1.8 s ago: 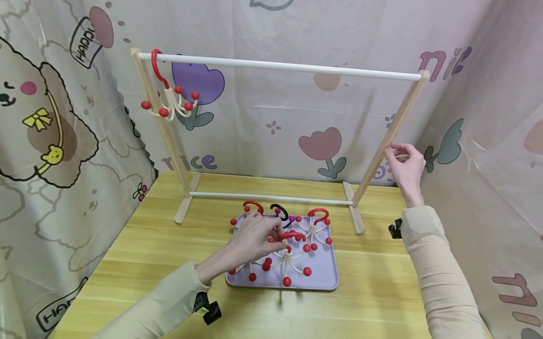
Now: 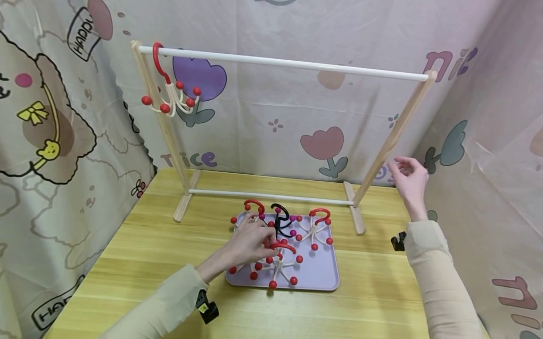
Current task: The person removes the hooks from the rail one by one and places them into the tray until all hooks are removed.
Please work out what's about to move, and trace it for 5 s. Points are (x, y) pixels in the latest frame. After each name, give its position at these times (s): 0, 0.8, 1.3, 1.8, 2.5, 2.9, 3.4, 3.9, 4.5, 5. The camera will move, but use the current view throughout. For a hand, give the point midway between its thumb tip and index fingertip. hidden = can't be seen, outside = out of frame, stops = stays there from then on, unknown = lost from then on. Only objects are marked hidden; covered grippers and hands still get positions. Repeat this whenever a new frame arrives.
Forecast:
cream multi-arm hanger with red hook and red ball tips: (171, 87) (171, 87) (171, 87) (171, 87) (171, 86) (186, 88) (196, 80) (239, 130) (318, 234) (327, 262)
left hand: (270, 254) (271, 249) (222, 182) (148, 105) (150, 62) (162, 62) (169, 53) (222, 111) (314, 216) (323, 249)
right hand: (391, 161) (379, 197) (371, 212) (370, 219) (373, 227) (372, 228) (370, 229) (364, 231) (366, 237) (366, 239)

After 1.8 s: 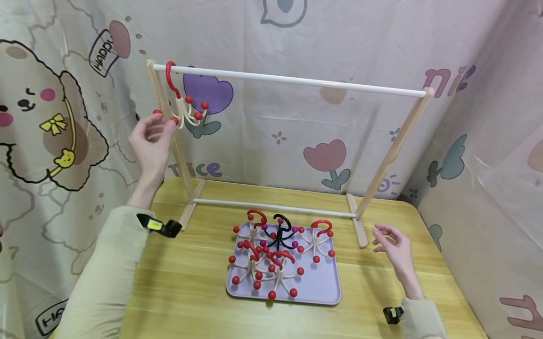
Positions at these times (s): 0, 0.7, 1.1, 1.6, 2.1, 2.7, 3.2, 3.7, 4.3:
cream multi-arm hanger with red hook and red ball tips: (180, 102) (181, 101) (194, 102) (204, 96) (243, 142) (317, 244) (327, 273) (320, 278) (316, 279)
left hand: (159, 117) (163, 78) (174, 79) (181, 71) (227, 124) (314, 227) (323, 260) (319, 266) (316, 268)
right hand: (371, 231) (375, 239) (374, 240) (372, 242) (366, 244) (368, 249) stops

